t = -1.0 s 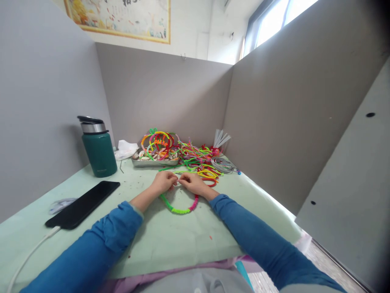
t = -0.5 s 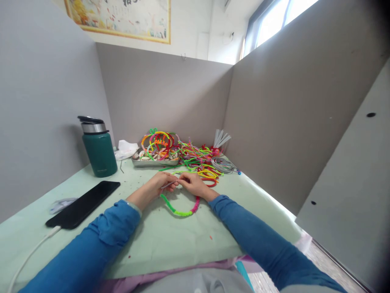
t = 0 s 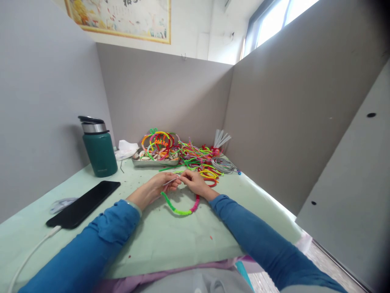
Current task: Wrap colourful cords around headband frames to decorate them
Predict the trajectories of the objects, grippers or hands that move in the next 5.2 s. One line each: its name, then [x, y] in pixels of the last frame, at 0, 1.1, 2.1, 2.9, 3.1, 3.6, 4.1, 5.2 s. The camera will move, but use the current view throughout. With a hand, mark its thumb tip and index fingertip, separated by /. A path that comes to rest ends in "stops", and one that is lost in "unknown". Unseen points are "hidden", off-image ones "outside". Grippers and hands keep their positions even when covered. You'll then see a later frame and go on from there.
green and magenta wrapped headband: [182, 213] [183, 208] [183, 203] [183, 208] [183, 207] [183, 205] [180, 210] [181, 212]
left hand: [179, 178]/[180, 178] [182, 178]/[179, 182] [176, 168]/[182, 182] [184, 186]/[182, 194] [183, 184]/[180, 188] [181, 179]/[176, 186] [173, 177]/[173, 179] [178, 182]/[176, 187]

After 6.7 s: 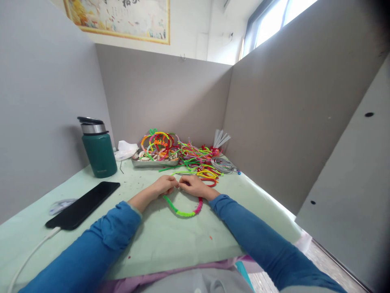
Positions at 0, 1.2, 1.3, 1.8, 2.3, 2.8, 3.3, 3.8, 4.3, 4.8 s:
pale pink fuzzy cord: [177, 187] [177, 185] [177, 185] [178, 185] [178, 186] [174, 193] [175, 192] [177, 182] [175, 188] [170, 174]

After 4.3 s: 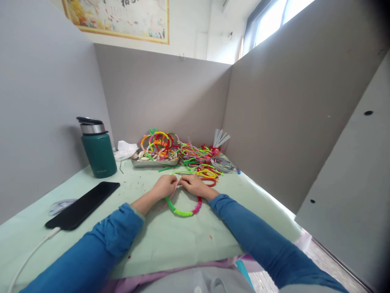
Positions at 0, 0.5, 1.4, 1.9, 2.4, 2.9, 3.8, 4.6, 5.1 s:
pale pink fuzzy cord: [175, 188] [170, 174] [175, 173] [172, 170] [179, 181] [178, 181] [175, 188] stops
left hand: [178, 182]/[176, 188] [179, 179]/[179, 185] [179, 175]/[178, 181] [178, 181]/[180, 181] [179, 181]/[177, 184] [178, 180]/[177, 184] [178, 186]/[178, 188] stops

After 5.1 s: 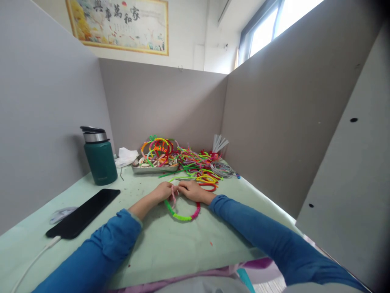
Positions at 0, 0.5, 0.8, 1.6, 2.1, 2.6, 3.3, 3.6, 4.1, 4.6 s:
pale pink fuzzy cord: [174, 194] [174, 189] [172, 187] [174, 183] [180, 183] [180, 185] [179, 192] [177, 194] [177, 198] [176, 193]
left hand: [180, 187]/[177, 196] [178, 186]/[178, 190] [178, 185]/[179, 189] [174, 173]/[173, 185] [179, 183]/[180, 183] [181, 185]/[179, 189] [181, 187]/[177, 194] [177, 190]/[177, 192] [178, 187]/[179, 188] [180, 186]/[177, 193]

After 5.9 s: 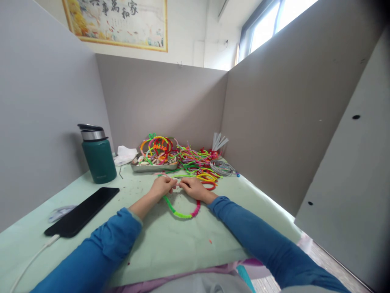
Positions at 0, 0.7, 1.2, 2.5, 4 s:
pale pink fuzzy cord: [173, 180] [173, 178] [178, 184] [177, 189] [170, 184]
left hand: [178, 180]/[175, 189] [178, 183]/[178, 183] [178, 185]/[177, 189] [181, 188]/[177, 193] unknown

